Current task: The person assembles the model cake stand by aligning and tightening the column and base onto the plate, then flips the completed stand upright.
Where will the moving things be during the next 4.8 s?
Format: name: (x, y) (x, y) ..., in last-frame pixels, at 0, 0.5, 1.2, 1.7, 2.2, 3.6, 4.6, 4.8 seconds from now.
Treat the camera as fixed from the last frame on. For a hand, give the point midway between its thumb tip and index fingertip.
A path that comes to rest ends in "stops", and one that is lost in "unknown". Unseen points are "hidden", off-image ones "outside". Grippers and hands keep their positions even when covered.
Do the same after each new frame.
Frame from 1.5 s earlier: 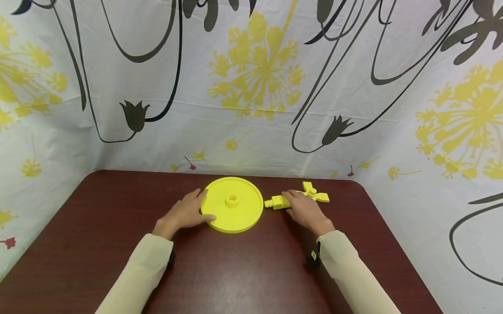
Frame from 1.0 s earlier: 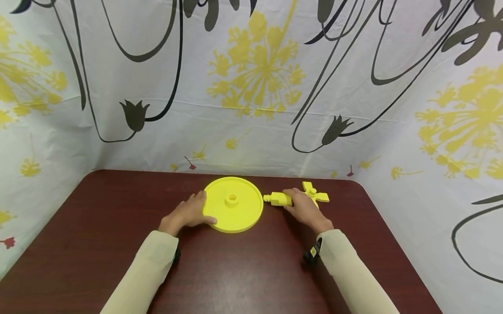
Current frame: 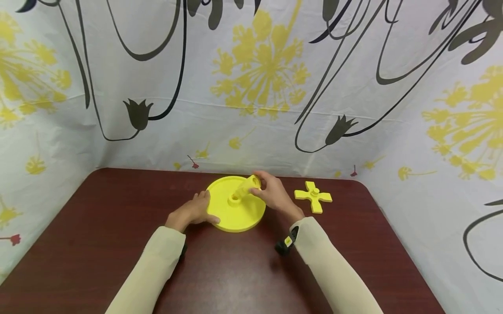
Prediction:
yellow threaded column: (248, 186) (242, 187) (236, 187) stops
right hand: (256, 181) (248, 180) (242, 180) stops

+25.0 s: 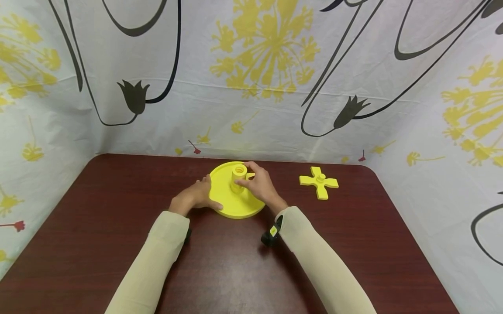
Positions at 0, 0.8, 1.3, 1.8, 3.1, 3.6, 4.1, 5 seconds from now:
yellow cross-shaped base: (319, 181) (319, 181) (319, 181) (319, 181) (313, 183) (313, 175) (303, 167) (278, 164)
right hand: (243, 172) (244, 172) (284, 163) (331, 169) (330, 189) (328, 175) (316, 163) (286, 154)

